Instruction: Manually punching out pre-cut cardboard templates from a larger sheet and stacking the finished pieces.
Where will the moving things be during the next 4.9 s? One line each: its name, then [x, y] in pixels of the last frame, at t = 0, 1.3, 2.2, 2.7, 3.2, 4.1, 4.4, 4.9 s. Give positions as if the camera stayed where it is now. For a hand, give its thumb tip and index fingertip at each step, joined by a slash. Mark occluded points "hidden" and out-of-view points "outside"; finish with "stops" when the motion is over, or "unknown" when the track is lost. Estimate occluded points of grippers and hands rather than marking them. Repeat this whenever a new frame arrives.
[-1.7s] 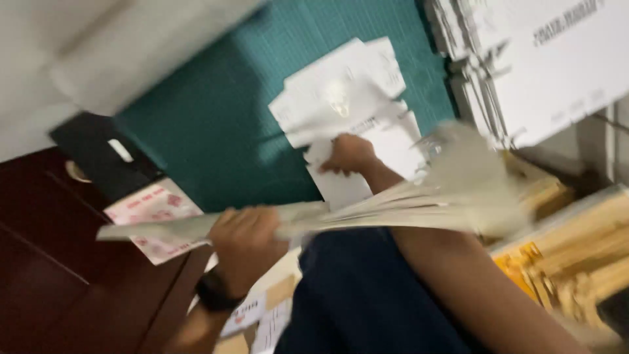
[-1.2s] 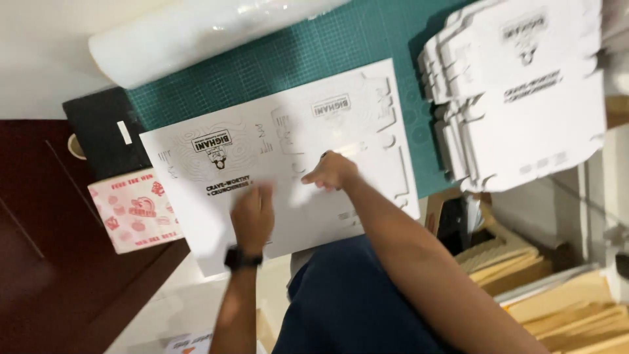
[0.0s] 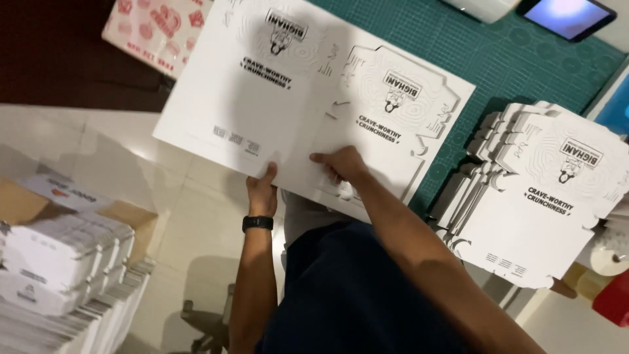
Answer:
large white die-cut cardboard sheets: [319, 106] [312, 100] [306, 102] [316, 109] [321, 105] [323, 104] [330, 108] [332, 97]
white printed cardboard box templates: [381, 130] [381, 130] [387, 126] [380, 132] [380, 132] [382, 135] [391, 142] [388, 146]
left hand: [274, 156]/[266, 160] [324, 176]/[280, 180] [275, 159]/[273, 168] [277, 166]/[272, 183] [361, 221]/[374, 202] [365, 222]/[365, 198] [356, 204]/[362, 180] [341, 169]/[344, 157]
right hand: [312, 158]/[326, 172] [310, 170]/[332, 181] [319, 170]/[333, 181] [389, 194]/[388, 199] [399, 221]/[411, 225] [363, 202]/[354, 206] [378, 201]/[369, 203] [373, 205]/[370, 205]

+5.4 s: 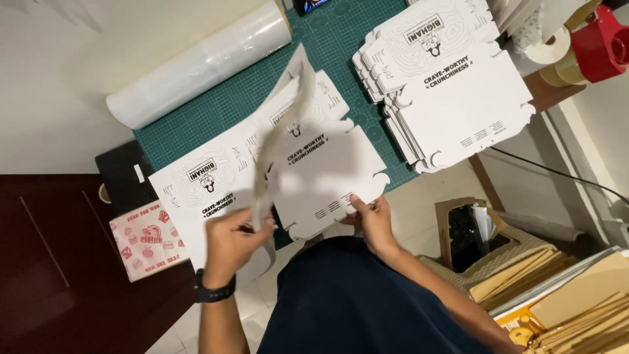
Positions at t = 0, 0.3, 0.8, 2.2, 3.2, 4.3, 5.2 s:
large white die-cut cardboard sheets: [251, 177] [202, 165] [217, 166] [270, 184] [267, 186] [276, 185] [272, 181]
white printed cardboard box templates: [314, 157] [313, 157] [372, 186] [457, 76] [421, 103] stops
left hand: [273, 221]/[267, 215] [188, 228]/[183, 226] [262, 227]/[259, 219] [363, 214]/[360, 210] [286, 266]/[284, 267] [241, 260]/[246, 265] [242, 285]/[252, 295]
right hand: [351, 194]/[358, 192] [360, 192]/[364, 188] [413, 183]/[425, 163] [509, 121]/[509, 123] [412, 134]/[410, 137] [258, 261]/[220, 228] [288, 233]/[292, 238]

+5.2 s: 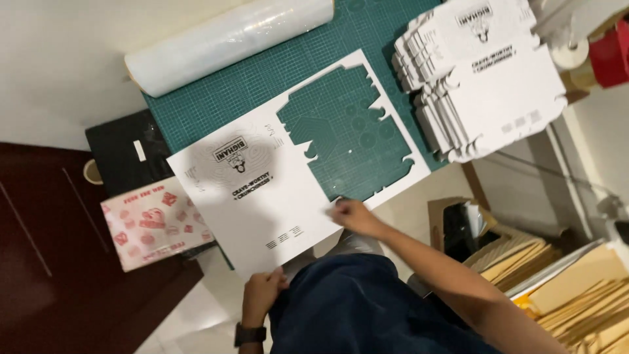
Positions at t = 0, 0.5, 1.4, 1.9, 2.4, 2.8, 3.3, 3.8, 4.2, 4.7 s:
large white die-cut cardboard sheets: [300, 162] [306, 168] [310, 163] [310, 166] [312, 166] [315, 161] [311, 160] [309, 154] [301, 161] [303, 163]
left hand: [279, 267]/[286, 278] [324, 230]/[314, 177] [325, 225]/[307, 170] [325, 223]/[307, 170] [323, 223]/[306, 172] [328, 224]/[307, 171] [316, 223]/[298, 175] [314, 229]/[298, 173] [236, 264]/[235, 250] [237, 237]/[235, 246]
right hand: [325, 214]/[330, 220] [343, 214]/[339, 218] [340, 219]/[335, 229] [337, 223]/[325, 230] [336, 223]/[324, 228] [339, 218]/[331, 230] [324, 210]/[326, 228] [338, 215]/[336, 231] [336, 224]/[336, 235] [277, 225]/[279, 232]

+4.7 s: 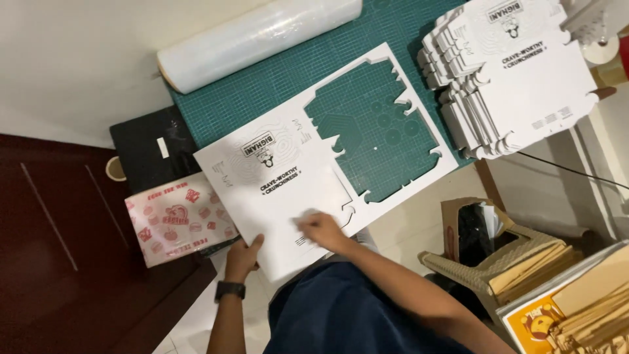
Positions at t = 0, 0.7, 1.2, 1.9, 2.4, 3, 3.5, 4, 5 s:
large white die-cut cardboard sheets: [326, 159] [317, 157] [315, 155] [310, 165] [323, 151] [319, 155] [319, 148] [317, 150] [305, 137]
left hand: [261, 233]/[258, 243] [259, 240]/[260, 253] [266, 261]/[246, 275] [286, 255]/[274, 273] [291, 266]/[280, 282] [216, 191]/[205, 186] [218, 173]/[206, 167] [216, 172]/[207, 176] [216, 178]/[206, 185]
right hand: [303, 220]/[304, 227] [262, 248]/[272, 246] [259, 245]/[272, 242] [269, 259]/[282, 255] [287, 219]/[292, 220] [335, 160]/[336, 163] [292, 181]/[293, 183] [220, 184]/[233, 190] [216, 183]/[227, 185]

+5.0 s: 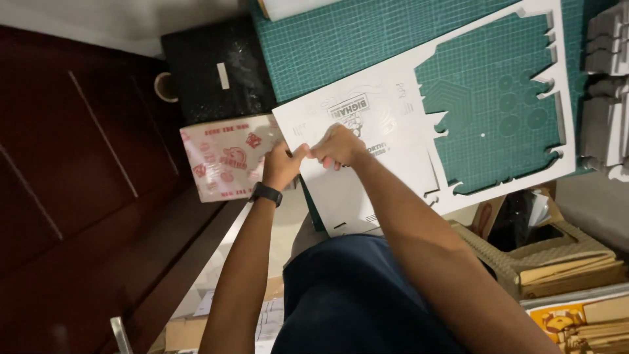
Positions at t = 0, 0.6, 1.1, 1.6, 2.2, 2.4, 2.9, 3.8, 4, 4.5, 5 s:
large white die-cut cardboard sheets: [425, 123] [425, 126] [432, 123] [438, 124] [443, 123] [436, 123] [435, 116] [452, 126] [456, 128] [454, 130] [445, 130]
left hand: [305, 146]/[291, 150] [308, 151]/[300, 161] [310, 148]/[299, 159] [307, 145]/[294, 146] [293, 116]/[281, 125] [288, 114]/[281, 120] [289, 118]/[282, 120] [318, 103]/[310, 92] [320, 106]/[314, 92] [320, 104]/[314, 93] [322, 96]/[323, 86]
right hand: [309, 158]/[319, 160] [313, 161]/[319, 161] [311, 160]/[321, 159] [312, 157]/[320, 160] [305, 129]/[314, 141] [299, 125]/[311, 139] [299, 120]/[310, 130] [337, 100]/[330, 120] [336, 99]/[332, 116] [334, 101]/[328, 117] [334, 95]/[328, 111]

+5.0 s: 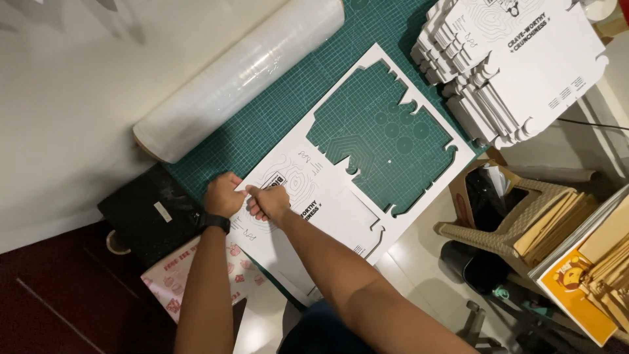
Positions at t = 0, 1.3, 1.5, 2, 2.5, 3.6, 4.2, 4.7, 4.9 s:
left hand: [244, 191]/[241, 183] [253, 185]/[251, 169] [254, 181]/[248, 173] [258, 177]/[248, 174] [255, 178]/[247, 176] [245, 188]/[234, 184] [234, 206]/[223, 206] [245, 211]/[243, 219] [248, 216]/[226, 218]
right hand: [247, 190]/[249, 204] [255, 176]/[253, 193] [254, 177]/[253, 193] [258, 176]/[258, 191] [257, 178]/[257, 191] [259, 184]/[259, 195] [240, 205]/[252, 214] [238, 200]/[255, 210] [248, 204]/[250, 211]

